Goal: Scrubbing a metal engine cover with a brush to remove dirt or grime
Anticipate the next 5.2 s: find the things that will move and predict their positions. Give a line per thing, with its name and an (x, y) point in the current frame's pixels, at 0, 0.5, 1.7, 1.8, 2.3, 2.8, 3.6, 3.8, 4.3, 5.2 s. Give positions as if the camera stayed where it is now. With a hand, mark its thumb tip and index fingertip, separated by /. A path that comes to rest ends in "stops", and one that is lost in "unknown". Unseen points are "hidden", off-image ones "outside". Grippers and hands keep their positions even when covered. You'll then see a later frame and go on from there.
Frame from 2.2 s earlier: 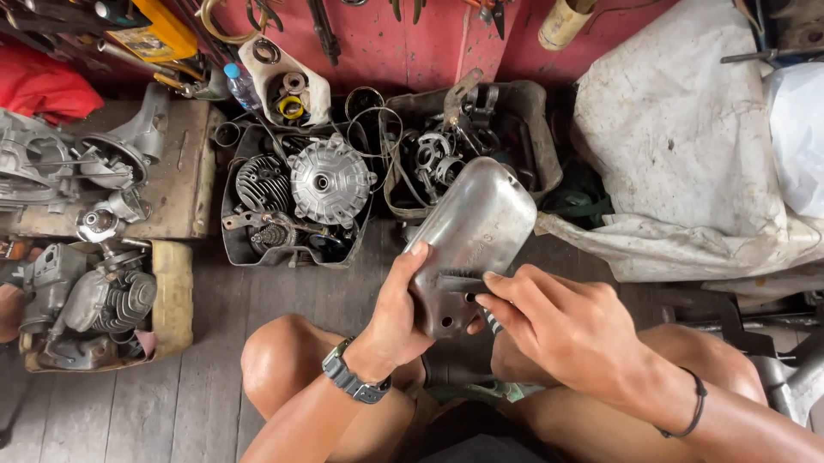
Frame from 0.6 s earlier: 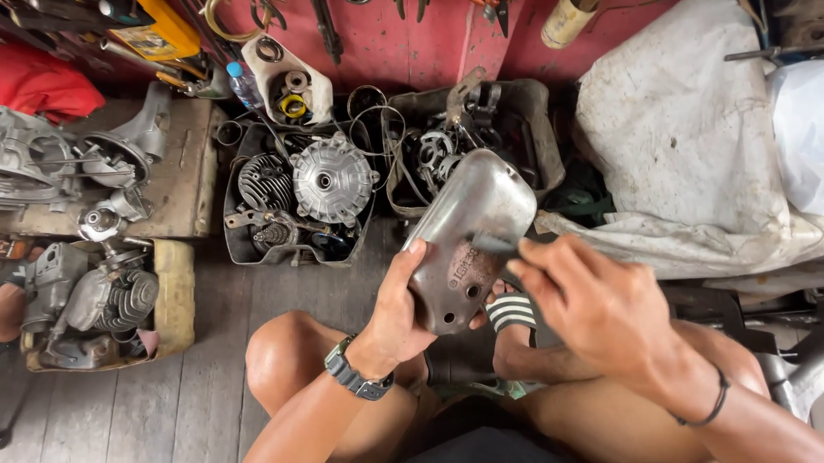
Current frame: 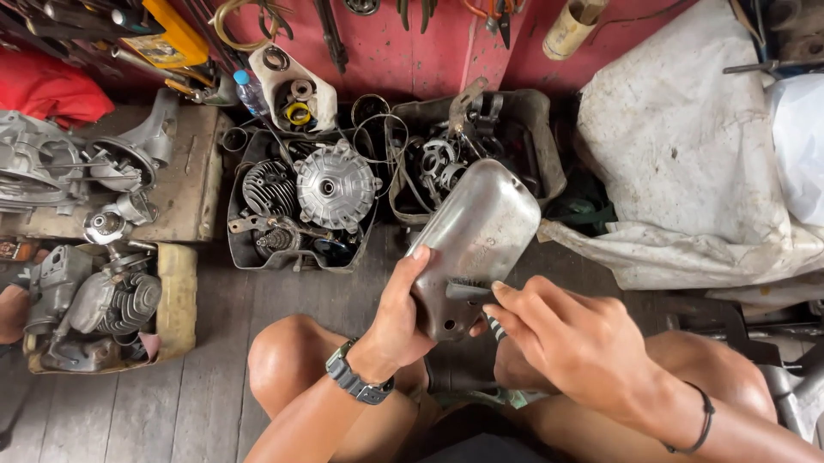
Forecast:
silver metal engine cover: (475, 247) (474, 247) (475, 247) (474, 246) (476, 246) (476, 249) (487, 260) (482, 253) (467, 241) (467, 230)
small dark-handled wire brush: (502, 298) (500, 300) (511, 289) (518, 277) (511, 291) (504, 297) (555, 274) (553, 269) (518, 298) (516, 277)
left hand: (429, 244)/(489, 263) (426, 244)/(487, 260) (429, 247)/(487, 247) (425, 248)/(482, 242) (427, 250)/(486, 237) (432, 248)/(488, 252) (455, 265)/(494, 267) (444, 252)/(492, 265) (421, 242)/(477, 240) (416, 235)/(478, 245)
right hand: (495, 313)/(501, 290) (492, 314)/(499, 294) (500, 313)/(511, 286) (517, 285)/(520, 269) (513, 308)/(510, 285) (497, 316)/(500, 297) (532, 288)/(520, 305) (514, 288)/(524, 286) (509, 308)/(528, 301) (505, 293)/(534, 292)

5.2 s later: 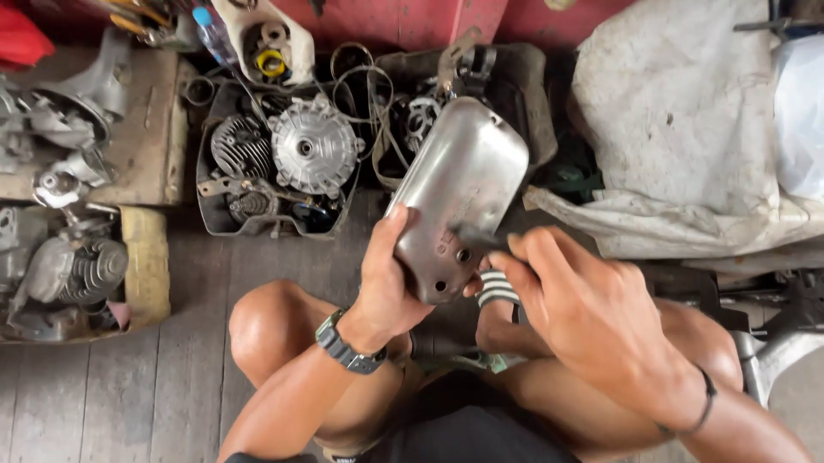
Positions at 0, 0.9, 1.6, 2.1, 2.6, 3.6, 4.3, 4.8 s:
silver metal engine cover: (458, 198) (452, 197) (452, 187) (467, 184) (455, 185) (447, 190) (439, 196) (435, 194)
small dark-handled wire brush: (509, 250) (526, 245) (521, 230) (531, 213) (531, 217) (507, 237) (496, 232) (483, 235)
left hand: (403, 203)/(469, 214) (391, 200)/(472, 202) (398, 188)/(456, 191) (412, 189)/(486, 189) (401, 186)/(473, 194) (390, 191)/(456, 187) (379, 198)/(453, 200) (376, 199)/(447, 197)
right hand: (496, 266)/(526, 265) (509, 258)/(519, 228) (491, 246)/(509, 233) (516, 235)/(530, 224) (511, 229)/(526, 216) (481, 260)/(495, 236) (476, 255)/(492, 233) (474, 259)/(477, 230)

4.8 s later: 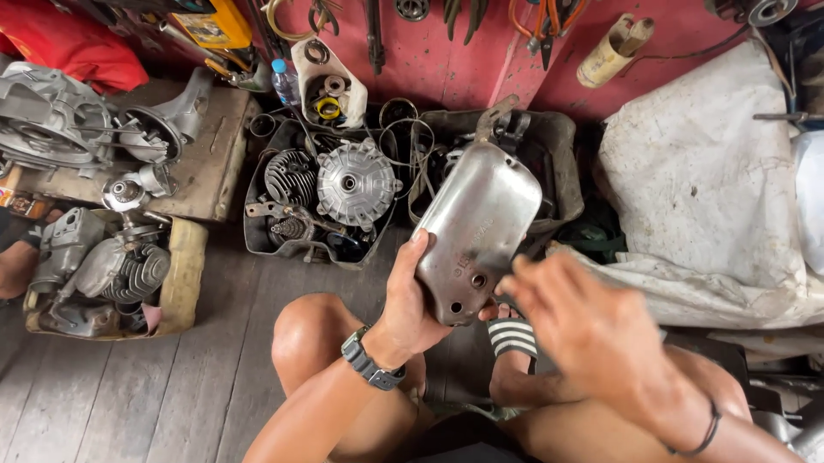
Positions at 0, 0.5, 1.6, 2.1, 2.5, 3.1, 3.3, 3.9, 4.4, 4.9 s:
silver metal engine cover: (476, 231) (475, 229) (478, 231) (479, 233) (482, 233) (486, 228) (478, 222) (483, 225) (480, 229) (498, 235)
small dark-handled wire brush: (519, 273) (517, 280) (534, 269) (540, 269) (526, 294) (529, 280) (533, 286) (526, 279) (609, 256) (617, 217)
left hand: (424, 230)/(486, 236) (421, 228)/(487, 236) (423, 232)/(497, 240) (428, 233)/(496, 238) (427, 234)/(499, 244) (435, 232)/(495, 238) (425, 231)/(494, 229) (430, 232)/(488, 234) (420, 226)/(497, 236) (456, 231)/(505, 236)
right hand: (509, 294)/(514, 268) (493, 302)/(506, 268) (516, 284)/(531, 274) (524, 282)/(537, 273) (500, 310)/(514, 287) (513, 291)/(526, 276) (522, 296)/(531, 281) (513, 288)/(527, 276) (557, 267)/(565, 253) (537, 265)/(565, 234)

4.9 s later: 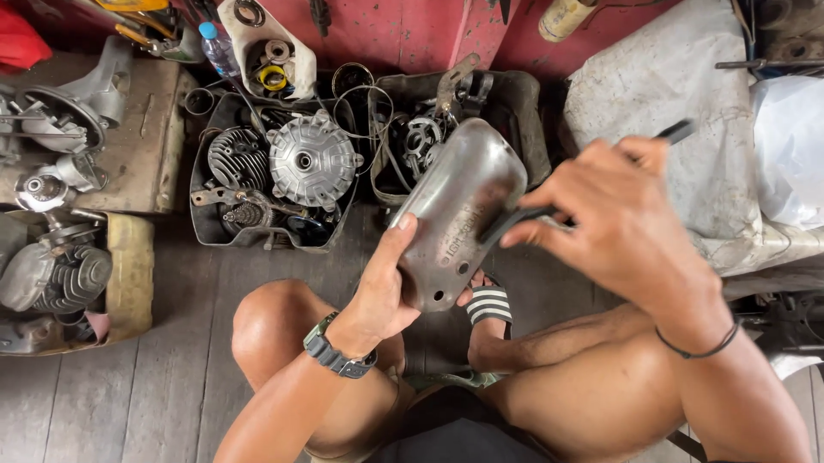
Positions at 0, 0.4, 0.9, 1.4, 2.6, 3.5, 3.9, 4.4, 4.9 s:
silver metal engine cover: (460, 213) (454, 219) (448, 229) (449, 242) (454, 243) (453, 246) stops
small dark-handled wire brush: (582, 186) (556, 217) (535, 220) (534, 229) (557, 225) (539, 229) (567, 204) (557, 206) (557, 210)
left hand: (413, 215)/(467, 213) (412, 219)/(471, 220) (416, 218)/(460, 232) (425, 226)/(461, 251) (427, 230)/(463, 253) (430, 231)/(468, 260) (428, 232)/(476, 255) (430, 235)/(470, 272) (430, 236)/(474, 262)
right hand: (501, 244)/(530, 207) (473, 274)/(521, 245) (457, 284)/(506, 252) (456, 287)/(498, 259) (469, 266)/(515, 253) (460, 294)/(502, 260) (476, 261)/(525, 233) (470, 263)/(521, 241) (472, 265)/(518, 244)

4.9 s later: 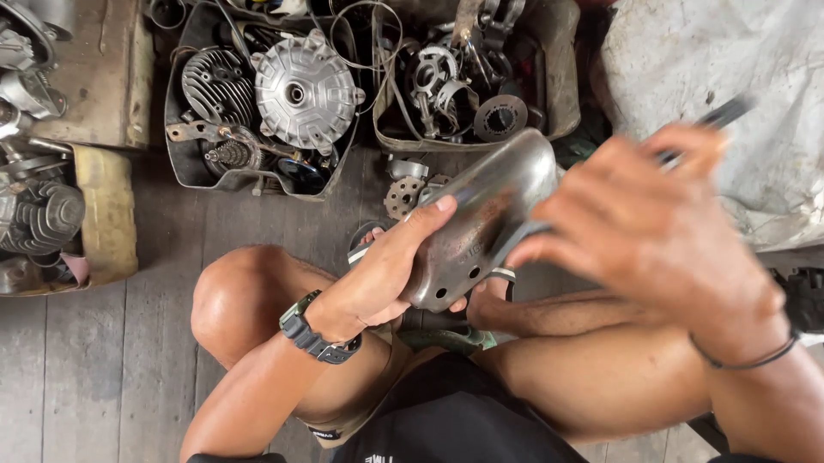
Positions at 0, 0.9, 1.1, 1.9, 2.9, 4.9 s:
silver metal engine cover: (479, 219) (476, 214) (477, 212) (480, 214) (492, 203) (423, 155)
small dark-handled wire brush: (618, 180) (619, 190) (639, 176) (664, 159) (602, 227) hidden
left hand: (450, 201)/(498, 232) (446, 195)/(488, 230) (443, 193)/(493, 225) (443, 195)/(499, 212) (435, 197)/(502, 220) (354, 143)/(447, 138)
right hand: (501, 241)/(559, 218) (493, 247)/(560, 227) (496, 244)/(569, 221) (519, 226)/(600, 192) (522, 241)/(546, 231) unknown

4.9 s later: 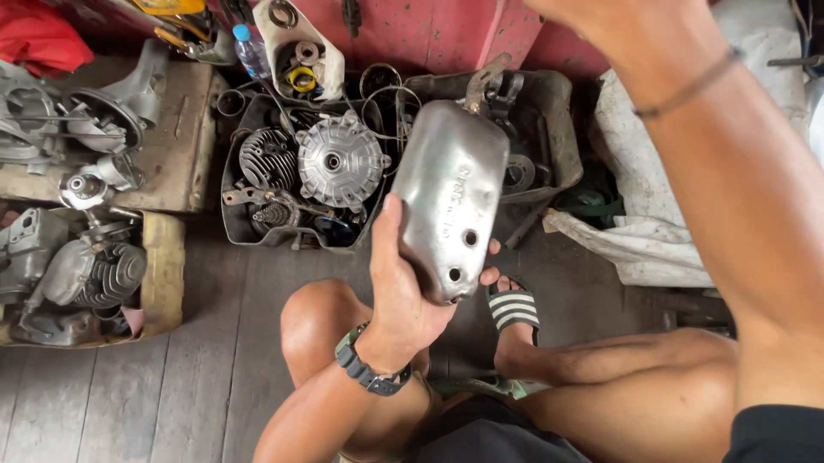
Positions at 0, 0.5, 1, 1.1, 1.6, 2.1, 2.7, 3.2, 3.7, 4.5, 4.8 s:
silver metal engine cover: (447, 202) (397, 186) (402, 185) (410, 188) (481, 236) (526, 294) (561, 310) (553, 272) (544, 263) (540, 255) (538, 268)
small dark-handled wire brush: hidden hidden hidden (457, 77) (551, 240) (620, 320) (658, 344) (617, 309) (577, 324) (585, 303) (584, 300)
left hand: (394, 195)/(465, 189) (334, 191)/(417, 170) (341, 188)/(421, 170) (353, 188)/(429, 176) (439, 257)/(501, 294) (547, 436)/(547, 312) (552, 403)/(552, 378) (539, 359)/(564, 317) (517, 337)/(545, 309) (520, 329)/(548, 267) (510, 338)/(554, 285)

